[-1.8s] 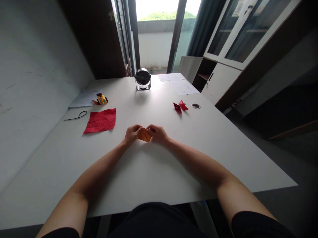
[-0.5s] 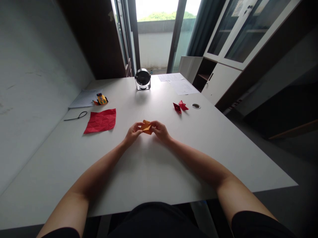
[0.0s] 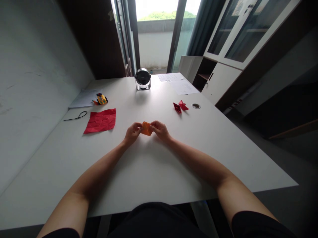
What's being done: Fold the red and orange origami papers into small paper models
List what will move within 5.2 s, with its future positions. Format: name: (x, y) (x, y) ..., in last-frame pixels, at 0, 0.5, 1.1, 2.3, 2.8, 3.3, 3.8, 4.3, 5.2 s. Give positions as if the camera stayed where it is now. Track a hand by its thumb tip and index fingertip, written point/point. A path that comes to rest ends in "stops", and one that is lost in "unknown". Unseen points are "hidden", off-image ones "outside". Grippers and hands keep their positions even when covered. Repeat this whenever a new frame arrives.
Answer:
right hand: (150, 126)/(151, 126) (150, 127)/(149, 127) (147, 130)/(149, 132) (150, 126)/(150, 125) (152, 125)/(151, 124) (149, 129)/(148, 128) (148, 128)/(149, 128) (149, 128)/(149, 125) (148, 131)/(148, 133)

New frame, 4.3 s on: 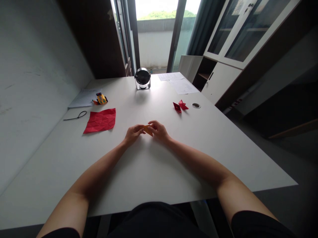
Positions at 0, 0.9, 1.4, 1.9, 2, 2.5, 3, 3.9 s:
right hand: (148, 127)/(149, 125) (147, 131)/(148, 133) (147, 130)/(148, 131) (148, 130)/(146, 129) (147, 130)/(146, 129) (149, 128)/(147, 127) stops

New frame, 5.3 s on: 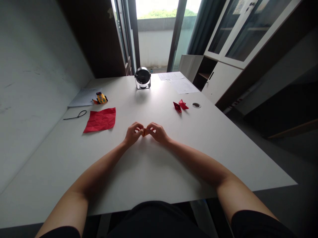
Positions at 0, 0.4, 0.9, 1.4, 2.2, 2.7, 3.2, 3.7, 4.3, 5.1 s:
orange origami paper boat: (145, 132) (144, 130) (143, 130) (141, 131) (141, 128) (143, 127) (146, 128) (147, 130) (146, 127) (173, 111)
left hand: (143, 129)/(144, 130) (140, 125)/(140, 125) (140, 125)/(140, 126) (137, 123)/(137, 124) (136, 122)/(135, 123) (138, 126)/(138, 120) (144, 130)/(145, 130) (146, 132)/(145, 134) (142, 129)/(140, 131) (138, 127)/(139, 129)
right hand: (148, 130)/(147, 131) (150, 127)/(150, 128) (148, 129)/(147, 125) (145, 135)/(146, 136) (145, 133)/(146, 130) (148, 130)/(149, 131) (150, 129)/(150, 130) (148, 132)/(149, 132) (152, 128)/(153, 129) (175, 113)/(176, 114)

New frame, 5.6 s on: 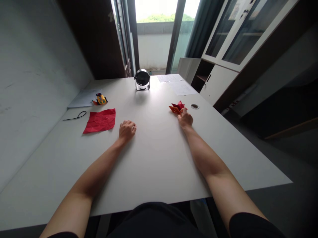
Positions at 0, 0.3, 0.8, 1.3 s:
creased red paper sheet: (100, 121) (100, 121) (130, 119) (139, 123)
left hand: (136, 126)/(136, 127) (125, 123)/(124, 120) (143, 131)/(145, 126) (142, 131)/(144, 129)
right hand: (181, 116)/(181, 112) (176, 115)/(174, 113) (167, 118)/(166, 114) (155, 124)/(153, 122)

